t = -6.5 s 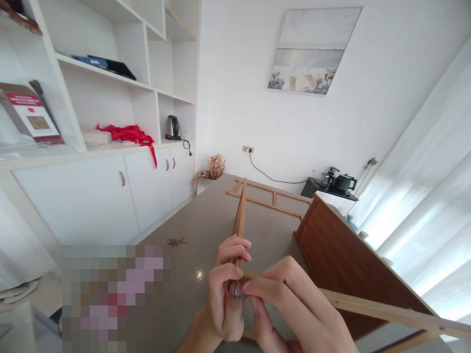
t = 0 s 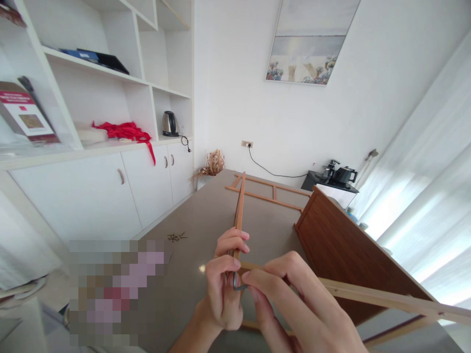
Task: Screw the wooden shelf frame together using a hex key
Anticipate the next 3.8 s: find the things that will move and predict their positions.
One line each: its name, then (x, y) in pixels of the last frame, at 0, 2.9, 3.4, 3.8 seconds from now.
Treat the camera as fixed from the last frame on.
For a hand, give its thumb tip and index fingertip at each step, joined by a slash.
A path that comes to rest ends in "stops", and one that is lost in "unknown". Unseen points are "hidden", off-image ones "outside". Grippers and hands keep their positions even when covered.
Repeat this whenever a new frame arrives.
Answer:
right hand: (267, 291)/(250, 292) (268, 292)/(250, 291) (270, 288)/(261, 293) (272, 296)/(279, 322)

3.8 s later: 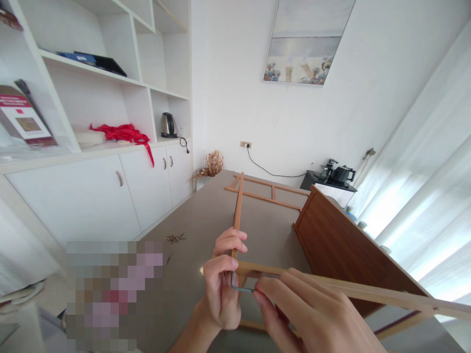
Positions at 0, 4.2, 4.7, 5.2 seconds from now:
L-shaped metal hex key: (241, 289) hidden hidden (236, 305)

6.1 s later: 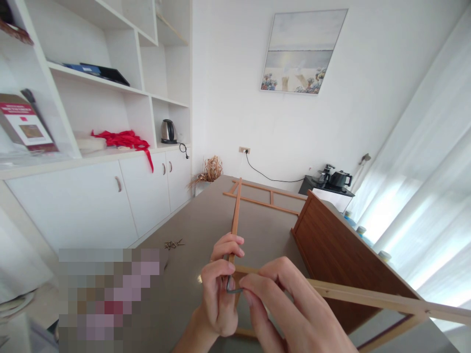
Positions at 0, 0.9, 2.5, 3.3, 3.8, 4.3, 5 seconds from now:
L-shaped metal hex key: (233, 290) (237, 290) (239, 298) (235, 290) (231, 289) (231, 287) (237, 291)
right hand: (262, 290)/(246, 301) (264, 291)/(256, 303) (267, 300)/(255, 310) (265, 294)/(247, 307) (257, 293)/(235, 294) (261, 290)/(240, 295) (262, 295)/(265, 313)

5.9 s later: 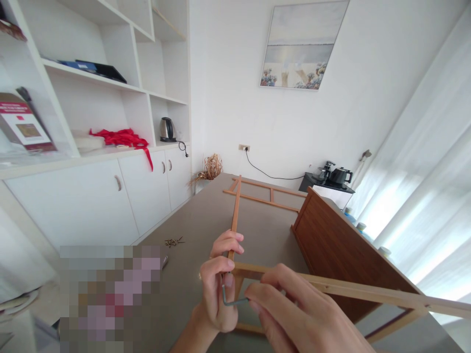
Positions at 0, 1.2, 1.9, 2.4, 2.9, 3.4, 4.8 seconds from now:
L-shaped metal hex key: (233, 302) hidden (237, 289) (236, 289) (230, 307) (238, 289) hidden

